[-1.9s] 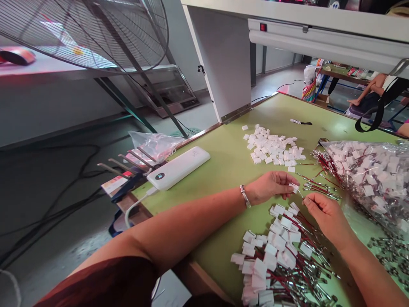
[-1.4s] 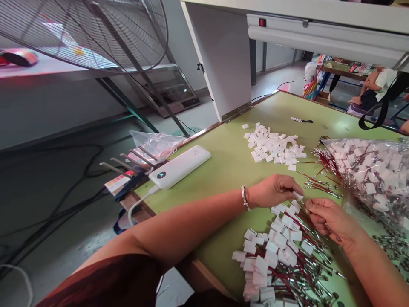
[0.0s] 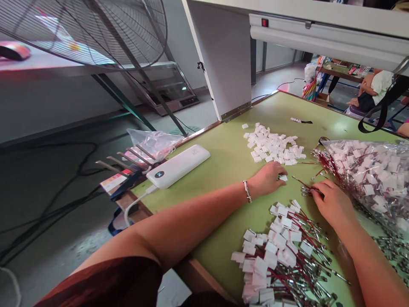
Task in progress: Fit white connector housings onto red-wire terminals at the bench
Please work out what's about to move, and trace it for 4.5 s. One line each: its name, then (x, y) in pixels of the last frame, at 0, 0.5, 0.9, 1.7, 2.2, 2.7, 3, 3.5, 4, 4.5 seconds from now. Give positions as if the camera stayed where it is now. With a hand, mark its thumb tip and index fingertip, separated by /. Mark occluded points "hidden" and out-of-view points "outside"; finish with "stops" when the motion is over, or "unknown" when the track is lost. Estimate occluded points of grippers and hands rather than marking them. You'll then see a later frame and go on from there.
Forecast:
white connector housing: (283, 177) (288, 179) (290, 179) (289, 179) (293, 181) (294, 185) (295, 190) (297, 196) hidden hidden
red wire with metal terminals: (304, 184) (308, 181) (303, 188) (328, 195) (317, 196) (305, 195) (302, 199) (305, 201) hidden hidden
left hand: (285, 183)/(286, 178) (289, 180)/(292, 176) (292, 180)/(293, 176) (291, 179)/(292, 176) (295, 180)/(296, 181) (297, 186)/(297, 183) (295, 192)/(299, 190) (303, 196)/(304, 196) (272, 163)/(272, 162) (278, 161)/(280, 160)
right hand: (314, 189)/(311, 189) (315, 185)/(314, 188) (309, 192)/(310, 197) (326, 185)/(326, 189) (311, 194)/(310, 198) (306, 199)/(308, 212) (302, 203)/(305, 216) (302, 199)/(308, 213) (317, 198)/(314, 202) (317, 191)/(318, 195)

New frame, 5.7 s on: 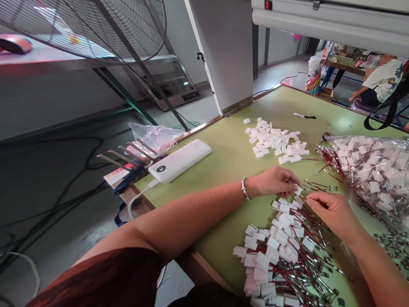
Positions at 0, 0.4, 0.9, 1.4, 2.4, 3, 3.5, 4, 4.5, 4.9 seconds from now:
white connector housing: hidden hidden (284, 165) (285, 169) (297, 183) (299, 194) (298, 200) stops
red wire with metal terminals: hidden hidden (324, 185) (318, 188) (311, 188) (310, 199) hidden hidden hidden hidden
white connector housing: hidden hidden hidden hidden hidden hidden (283, 169) (284, 168) (295, 180) (298, 188)
red wire with metal terminals: hidden hidden hidden hidden hidden hidden hidden (320, 188) (309, 188) (309, 192)
left hand: (300, 191)/(301, 189) (303, 193)/(302, 193) (283, 167)/(285, 167) (285, 171)/(288, 167) (300, 191)/(303, 186) (297, 181)/(304, 172) (284, 171)/(289, 169) (286, 172)/(289, 169) (298, 187)/(300, 181) (299, 193)/(302, 189)
right hand: (308, 201)/(306, 209) (304, 199)/(308, 209) (326, 186)/(322, 186) (319, 188)/(318, 190) (315, 191)/(313, 193) (307, 200)/(306, 209) (318, 191)/(316, 192) (318, 189)/(318, 188) (313, 190)/(312, 193) (311, 193)/(308, 196)

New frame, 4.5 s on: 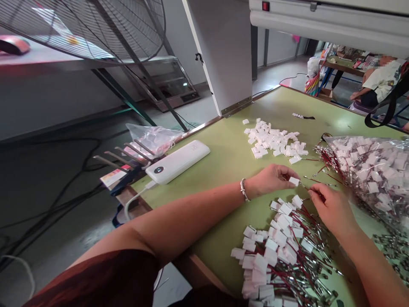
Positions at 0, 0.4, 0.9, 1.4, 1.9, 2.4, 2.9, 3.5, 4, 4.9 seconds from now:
white connector housing: (294, 181) (297, 189) (300, 188) (298, 201) (299, 200) (299, 200) (299, 200) hidden hidden hidden
red wire with metal terminals: (308, 189) (308, 193) (310, 193) (310, 208) hidden hidden hidden hidden hidden hidden
white connector housing: hidden hidden hidden hidden (267, 154) (282, 168) (297, 184) (300, 192) hidden hidden
red wire with metal terminals: hidden hidden hidden hidden (317, 188) (316, 190) (312, 194) (308, 197) hidden hidden
white connector housing: hidden hidden hidden hidden hidden hidden hidden hidden (271, 155) (294, 182)
red wire with metal terminals: hidden hidden hidden hidden hidden hidden hidden hidden (321, 181) (310, 192)
left hand: (297, 188)/(299, 182) (298, 194)/(301, 190) (300, 193)/(304, 190) (278, 156)/(276, 153) (263, 157)/(265, 157) (283, 171)/(290, 167) (298, 189)/(300, 180) (300, 195)/(304, 188) (272, 158)/(276, 159) (297, 190)/(297, 184)
right hand: (312, 191)/(311, 194) (311, 194)/(307, 197) (310, 194)/(308, 198) (311, 207)/(307, 212) (318, 192)/(317, 194) (316, 192)/(313, 194) (313, 194)/(307, 195) (307, 200)/(306, 207) (325, 183)/(322, 181) (312, 194)/(307, 195)

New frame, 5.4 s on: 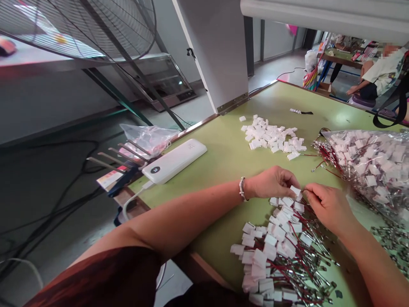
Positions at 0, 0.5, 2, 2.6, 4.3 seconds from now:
white connector housing: (296, 191) (305, 184) hidden hidden hidden
red wire with metal terminals: (307, 190) (316, 190) hidden hidden hidden
large bunch of red wires with white connectors: (279, 250) (279, 250) (289, 209) (341, 205) outside
clear bag of wired white connectors: (369, 166) (369, 166) (369, 166) (369, 166) outside
left hand: (298, 198)/(299, 191) (306, 207)/(312, 175) (281, 217)/(291, 206) (271, 166)/(269, 164) outside
right hand: (308, 191)/(306, 196) (313, 189)/(310, 195) (298, 235)/(293, 199) (335, 226)/(339, 227) outside

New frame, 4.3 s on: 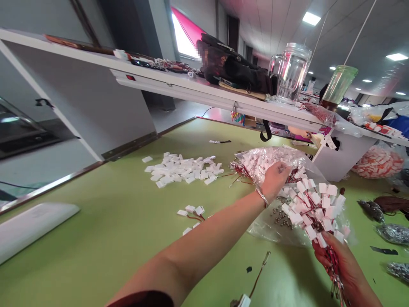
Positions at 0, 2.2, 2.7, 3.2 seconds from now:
small bunch of red wires with white connectors: (194, 217) (207, 231) (226, 224) (253, 216)
left hand: (293, 167)/(288, 171) (203, 245)/(218, 209) (222, 227)/(224, 223) (245, 223)/(248, 223)
right hand: (320, 230)/(318, 239) (298, 177)/(303, 175) (263, 235)/(260, 232) (245, 228)/(238, 214)

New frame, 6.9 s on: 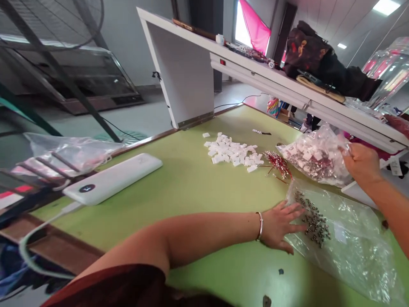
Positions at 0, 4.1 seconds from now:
clear bag of wired white connectors: (318, 157) (376, 201)
clear bag of small metal parts: (336, 236) (335, 282)
left hand: (296, 252)/(308, 228) (275, 297)/(289, 249)
right hand: (340, 149)/(347, 159) (374, 207)/(392, 196)

